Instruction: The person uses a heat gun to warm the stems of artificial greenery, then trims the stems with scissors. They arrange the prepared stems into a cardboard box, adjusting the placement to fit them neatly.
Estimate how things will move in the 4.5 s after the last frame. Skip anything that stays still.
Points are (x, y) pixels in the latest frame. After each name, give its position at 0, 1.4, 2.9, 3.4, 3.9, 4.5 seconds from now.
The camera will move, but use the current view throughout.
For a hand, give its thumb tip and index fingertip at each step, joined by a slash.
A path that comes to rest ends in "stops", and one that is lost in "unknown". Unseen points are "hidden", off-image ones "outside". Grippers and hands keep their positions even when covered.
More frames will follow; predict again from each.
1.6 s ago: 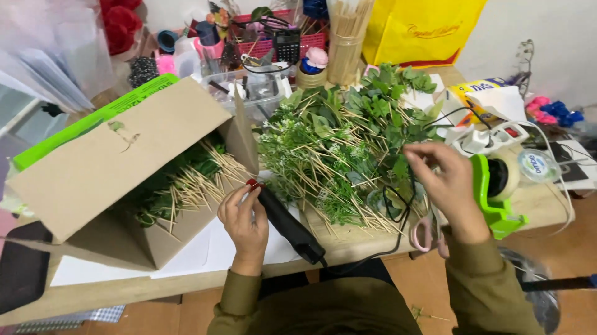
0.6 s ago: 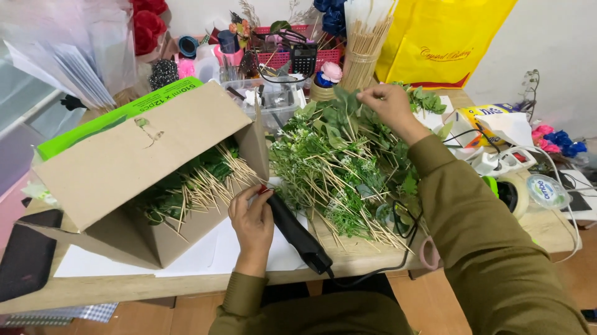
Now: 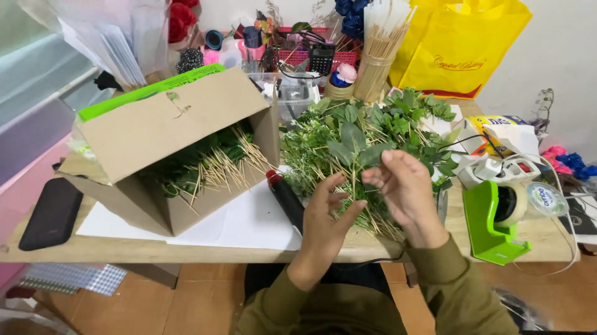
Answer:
black heat gun with red nozzle: (289, 202) (284, 213) (342, 230) (347, 229) (341, 213) (353, 214)
three-leaf artificial sprig: (355, 152) (290, 204) (293, 181) (300, 179) (300, 184) (304, 191)
left hand: (364, 203)/(339, 174) (294, 232)/(293, 225) (276, 193)/(276, 189) (281, 194)/(284, 186) (276, 198)/(289, 190) (272, 203)/(290, 191)
right hand: (387, 158)/(383, 160) (299, 251)/(301, 220) (374, 273)/(362, 241) (374, 267)/(370, 234) (372, 257)/(369, 218) (389, 252)/(379, 216)

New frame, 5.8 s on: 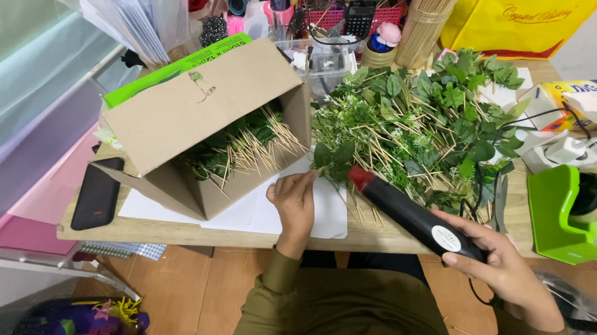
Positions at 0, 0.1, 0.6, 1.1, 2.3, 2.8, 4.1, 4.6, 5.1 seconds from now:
black heat gun with red nozzle: (413, 217) (405, 216) (406, 205) (397, 194) (400, 200) (402, 200) (336, 208) (335, 201) (335, 201)
three-leaf artificial sprig: (333, 161) (333, 160) (328, 155) (325, 154) (327, 157) (325, 156) (337, 186) (372, 208) (377, 215)
left hand: (310, 179)/(317, 174) (310, 179)/(317, 174) (310, 179)/(313, 173) (312, 179)/(313, 172) (311, 178)/(314, 173) (310, 179)/(312, 172) (320, 211)/(323, 204) (339, 218)/(347, 215) (338, 221)/(351, 220)
right hand: (444, 257)/(434, 215) (434, 254)/(424, 213) (428, 245)/(427, 203) (419, 238)/(418, 192) (419, 240)/(416, 196) (423, 242)/(423, 199) (342, 240)/(339, 208) (367, 213)/(365, 188) (364, 213)/(368, 213)

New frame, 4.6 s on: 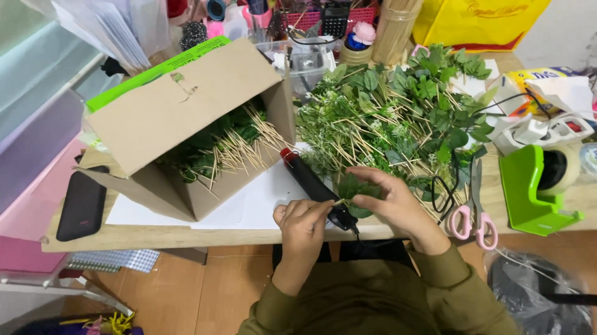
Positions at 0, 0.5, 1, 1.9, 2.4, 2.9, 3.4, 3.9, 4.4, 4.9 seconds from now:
three-leaf artificial sprig: (355, 195) (360, 201) (359, 198) (347, 184) (355, 189) (357, 188) (346, 186) (300, 175) (223, 132) (224, 124)
left hand: (325, 206)/(333, 203) (325, 210)/(337, 208) (326, 211)/(335, 206) (341, 220)/(344, 211) (344, 223)/(349, 217) (345, 225)/(350, 218) (343, 220)/(348, 214) (304, 200)/(301, 191) (235, 139)/(227, 134) (220, 124)/(212, 122)
right hand: (350, 200)/(348, 177) (348, 199)/(352, 199) (368, 200)/(359, 184) (378, 190)/(376, 175) (358, 195)/(363, 198) (365, 184)/(355, 178) (361, 194)/(359, 188) (381, 198)/(380, 172) (383, 202)/(380, 196) (380, 204)/(375, 199)

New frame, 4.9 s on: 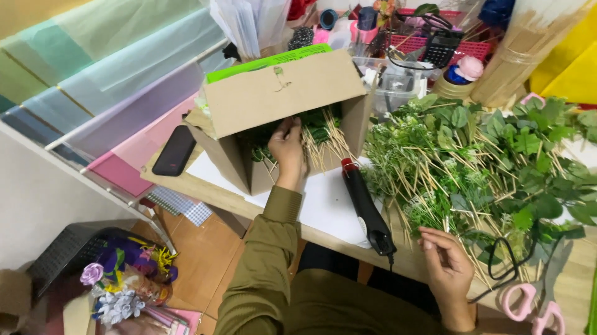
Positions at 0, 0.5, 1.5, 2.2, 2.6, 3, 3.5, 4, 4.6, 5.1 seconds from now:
black heat gun with red nozzle: (367, 208) (367, 208) (367, 208) (367, 208) (367, 208) (367, 208) (356, 197) (372, 211) (360, 205) (353, 193)
cardboard box with green print: (285, 117) (285, 117) (285, 117) (285, 117) (285, 117) (285, 117) (278, 116) (281, 112) (274, 111) (271, 101)
bunch of prepared leaf stems on wooden picks: (311, 138) (311, 138) (311, 138) (311, 138) (311, 138) (311, 138) (311, 138) (291, 132) (290, 132) (290, 124)
left hand: (297, 120)/(291, 116) (363, 167)/(362, 156) (289, 151)/(283, 151) (301, 154)/(297, 160) (302, 156)/(297, 159) (248, 179)/(222, 165) (229, 161)/(201, 137) (231, 159)/(205, 131) (212, 148)/(186, 115) (210, 131)/(187, 104)
right hand: (425, 243)/(422, 237) (426, 240)/(423, 234) (423, 242)/(421, 236) (417, 243)/(415, 236) (417, 243)/(415, 237) (413, 237)/(412, 227) (353, 222)/(348, 200) (375, 245)/(370, 220) (362, 237)/(355, 218) (353, 226)/(350, 207)

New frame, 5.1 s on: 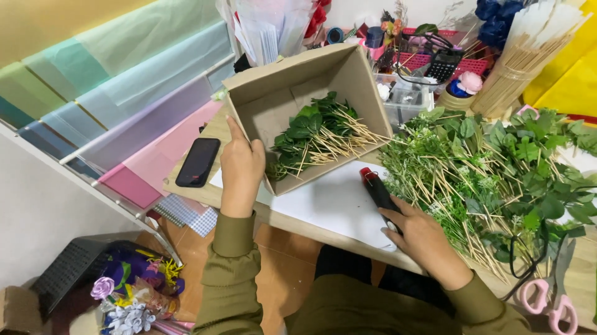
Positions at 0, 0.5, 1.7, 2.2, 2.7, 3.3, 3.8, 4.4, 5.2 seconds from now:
black heat gun with red nozzle: (383, 200) (395, 211) stops
cardboard box with green print: (306, 116) (310, 119) (308, 105) (313, 96) (317, 96) (318, 93) (321, 99) (322, 99) (326, 102)
bunch of prepared leaf stems on wooden picks: (322, 137) (327, 137) (313, 132) (306, 129) (295, 127) (295, 119) (296, 126) (302, 124) (315, 127)
left hand: (252, 145)/(229, 120) (264, 152)/(235, 127) (266, 152)/(243, 100) (234, 122)/(233, 77) (242, 88)/(254, 53) (259, 61)/(285, 31) (253, 65)/(272, 36) (267, 67)/(291, 40) (287, 81)/(317, 57)
right hand: (385, 232)/(379, 213) (373, 151)/(380, 147) (334, 153)/(338, 154) (350, 138)/(345, 121) (301, 129)/(316, 110) (302, 123)/(314, 106) (326, 129)/(328, 109) (344, 164)/(351, 153) (328, 159)/(337, 145)

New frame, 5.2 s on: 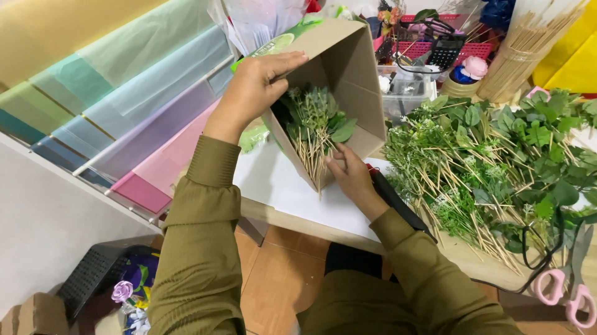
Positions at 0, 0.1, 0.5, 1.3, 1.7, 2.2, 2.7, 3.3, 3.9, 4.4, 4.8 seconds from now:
cardboard box with green print: (322, 100) (322, 99) (310, 87) (309, 127) (315, 118) (312, 121) (318, 126) (320, 122) (315, 132) (314, 137) (309, 135)
bunch of prepared leaf stems on wooden picks: (314, 126) (314, 124) (310, 113) (333, 140) (338, 132) (328, 137) (332, 139) (332, 141) (330, 142) (322, 132) (317, 128)
left hand: (278, 83)/(307, 57) (278, 80)/(307, 56) (243, 67)/(253, 39) (254, 180)/(236, 162) (279, 187)/(244, 170) (271, 193)/(246, 167) (279, 192)/(253, 162) (287, 187)/(251, 156) (283, 176)/(252, 156) (274, 167)/(250, 152) (271, 165)/(249, 148)
right hand: (327, 158)/(337, 143) (323, 156)/(330, 139) (337, 146)/(339, 131) (386, 137)/(388, 93) (395, 119)/(391, 71) (385, 125)/(390, 85) (391, 122)/(390, 81) (391, 115)/(384, 76) (377, 102)/(368, 79) (383, 97)/(380, 85) (376, 101)/(368, 88)

